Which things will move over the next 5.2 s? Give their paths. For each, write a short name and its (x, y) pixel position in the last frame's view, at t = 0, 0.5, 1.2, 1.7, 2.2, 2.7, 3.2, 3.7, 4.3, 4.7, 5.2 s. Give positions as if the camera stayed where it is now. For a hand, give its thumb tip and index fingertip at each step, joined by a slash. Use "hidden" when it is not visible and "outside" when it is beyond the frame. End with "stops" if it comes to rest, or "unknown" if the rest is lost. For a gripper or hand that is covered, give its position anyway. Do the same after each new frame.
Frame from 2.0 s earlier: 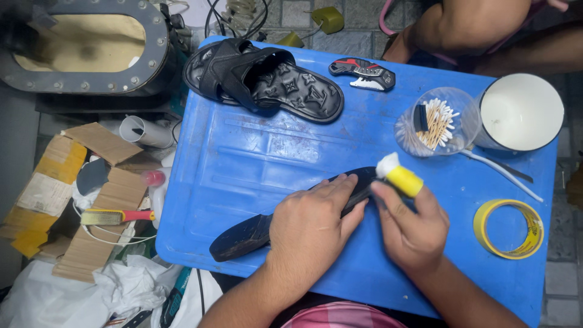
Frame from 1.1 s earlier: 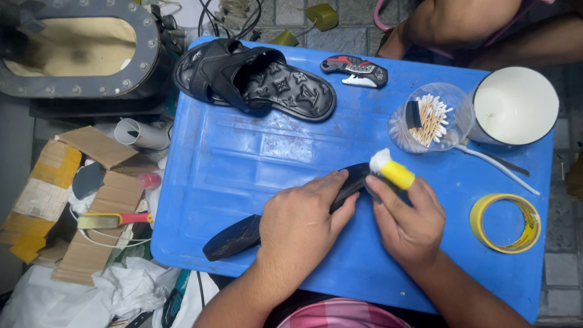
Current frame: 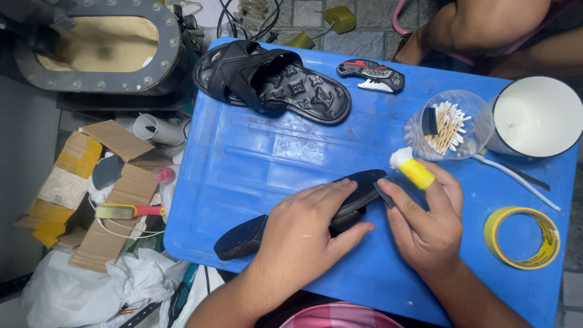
black slide sandal: (302, 215) (308, 218) (313, 219) (313, 219) (310, 211) (297, 199) (294, 199) (294, 199) (294, 200) (293, 200) (287, 199)
small dark sandpaper piece: (383, 194) (384, 185) (370, 203) (384, 210) (405, 193) (383, 181) (352, 186) (358, 187) (344, 198) (361, 186) (368, 177)
left hand: (370, 229)/(352, 183) (361, 230)/(334, 188) (359, 224)/(324, 183) (360, 228)/(329, 187) (351, 218)/(319, 179) (351, 206)/(311, 163) (342, 208)/(311, 162) (343, 205)/(312, 163) (338, 210)/(313, 162) (346, 208)/(311, 162) (327, 204)/(308, 159)
right hand: (389, 201)/(385, 181) (383, 198)/(389, 176) (363, 223)/(362, 200) (365, 221)/(364, 200) (398, 203)/(403, 193) (376, 195)/(371, 179) (345, 202)/(338, 183) (355, 204)/(339, 187) (336, 203)/(326, 197) (348, 200)/(336, 188) (354, 193)/(353, 179)

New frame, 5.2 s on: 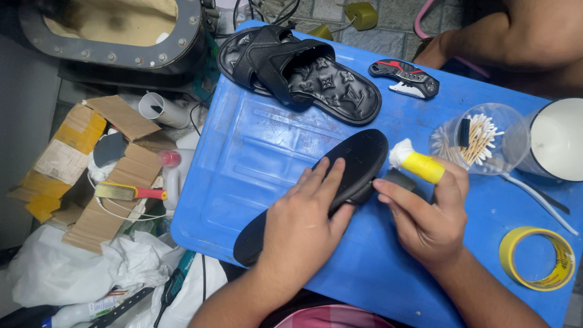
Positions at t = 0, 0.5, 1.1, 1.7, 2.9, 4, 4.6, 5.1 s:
black slide sandal: (312, 196) (302, 202) (298, 190) (288, 199) (292, 197) (291, 190) (297, 195) (296, 196)
small dark sandpaper piece: (399, 182) (424, 222) (421, 196) (433, 194) (469, 199) (364, 192) (366, 190) (375, 175)
left hand: (353, 206)/(339, 158) (309, 204)/(322, 172) (304, 184)/(312, 149) (302, 210)/(337, 178) (304, 209)/(322, 171) (307, 200)/(323, 165) (318, 206)/(326, 162) (318, 206)/(326, 162)
right hand: (381, 197)/(383, 183) (448, 191)/(432, 195) (435, 190)/(436, 176) (439, 195)/(430, 186) (476, 202)/(484, 189) (363, 202)/(366, 178) (373, 196)/(371, 177) (380, 183)/(377, 166)

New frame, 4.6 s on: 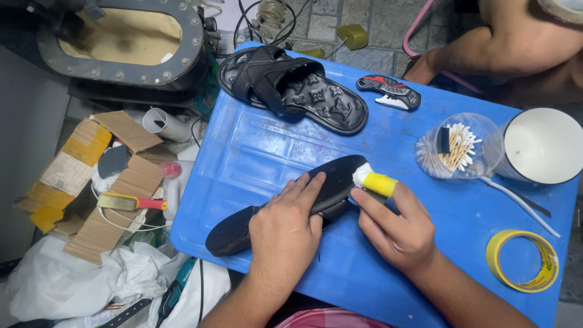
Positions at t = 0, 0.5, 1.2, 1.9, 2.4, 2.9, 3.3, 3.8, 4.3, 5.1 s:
black slide sandal: (291, 204) (291, 205) (292, 203) (289, 203) (289, 203) (285, 199) (284, 200) (295, 198) (304, 200) (308, 203)
small dark sandpaper piece: (357, 198) (365, 183) (368, 172) (374, 190) (400, 196) (396, 198) (394, 197) (393, 197) (393, 191) (388, 192)
left hand: (312, 214)/(319, 172) (312, 214)/(319, 171) (312, 212)/(320, 171) (311, 211)/(318, 170) (275, 219)/(299, 193) (263, 217)/(291, 191) (271, 217)/(300, 189) (285, 220)/(310, 189) (305, 229)/(318, 180) (344, 245)/(329, 164)
right hand: (364, 204)/(361, 185) (371, 190)/(367, 174) (368, 189)/(364, 171) (361, 200)/(358, 182) (403, 199)/(399, 186) (403, 203)/(398, 190) (400, 204)/(399, 193) (402, 201)/(396, 192) (405, 184)/(388, 183) (398, 190)/(385, 184)

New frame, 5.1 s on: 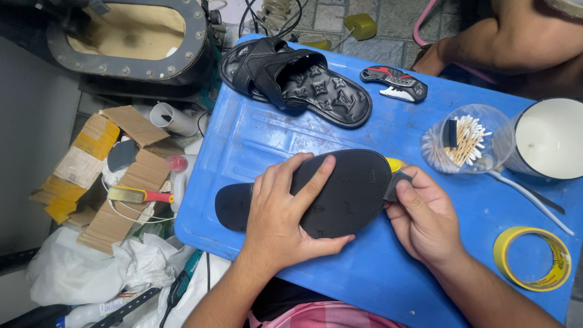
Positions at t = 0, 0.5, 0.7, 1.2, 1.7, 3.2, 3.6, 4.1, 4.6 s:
black slide sandal: (312, 197) (311, 194) (311, 193) (307, 191) (306, 195) (293, 198) (297, 199) (290, 203) (289, 205)
small dark sandpaper piece: (395, 187) (392, 189) (385, 203) (383, 192) (401, 184) (393, 171) (381, 173) (376, 189) (388, 185)
left hand: (348, 239)/(333, 157) (351, 234)/(332, 155) (351, 234)/(331, 156) (347, 228)/(325, 153) (348, 228)/(325, 159) (328, 195)/(324, 181) (350, 209)/(347, 160) (354, 206)/(349, 172) (353, 211)/(347, 174)
right hand: (406, 184)/(392, 178) (392, 192)/(385, 184) (384, 202)/(381, 195) (380, 192)/(376, 188) (415, 176)/(402, 180) (401, 179)/(396, 162) (384, 180)/(380, 161) (368, 197)/(367, 176) (372, 190)/(371, 168)

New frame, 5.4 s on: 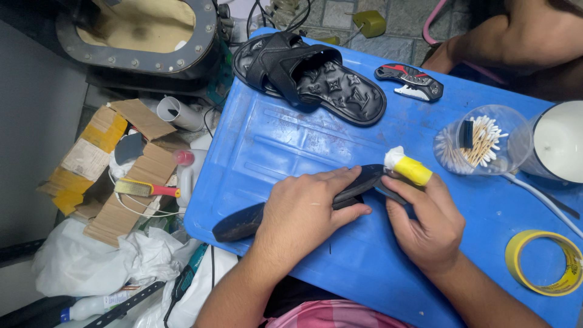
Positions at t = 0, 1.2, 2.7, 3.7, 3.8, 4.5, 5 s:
black slide sandal: (302, 203) (311, 217) stops
small dark sandpaper piece: (390, 190) (387, 196) (389, 190) (404, 179) (407, 174) (390, 186) (392, 188)
left hand: (368, 213)/(357, 170) (373, 212)/(355, 166) (382, 211)/(353, 167) (385, 200)/(353, 168) (386, 202)/(354, 167) (381, 214)/(353, 167) (382, 214)/(351, 168)
right hand: (387, 194)/(389, 176) (372, 205)/(374, 188) (397, 181)/(401, 170) (425, 177)/(405, 166) (428, 171)/(406, 162) (383, 195)/(387, 174) (388, 199)/(389, 176)

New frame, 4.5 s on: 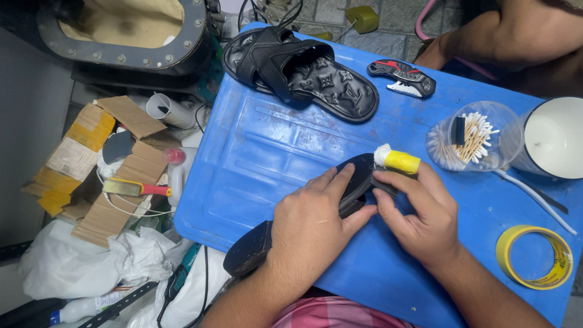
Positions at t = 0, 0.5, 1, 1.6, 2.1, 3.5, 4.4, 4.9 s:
small dark sandpaper piece: (383, 185) (386, 188) (384, 179) (383, 173) (385, 180) (379, 179) (365, 194) (370, 187)
left hand: (374, 213)/(346, 166) (375, 213)/(345, 167) (376, 215)/(344, 167) (376, 215)/(344, 167) (375, 213)/(345, 167) (373, 218)/(345, 169) (362, 208)/(345, 164) (368, 214)/(344, 167)
right hand: (376, 194)/(381, 173) (382, 199)/(383, 175) (383, 184)/(382, 169) (379, 183)/(380, 170) (374, 193)/(368, 176) (377, 197)/(366, 177) (366, 204)/(357, 187) (371, 191)/(366, 173)

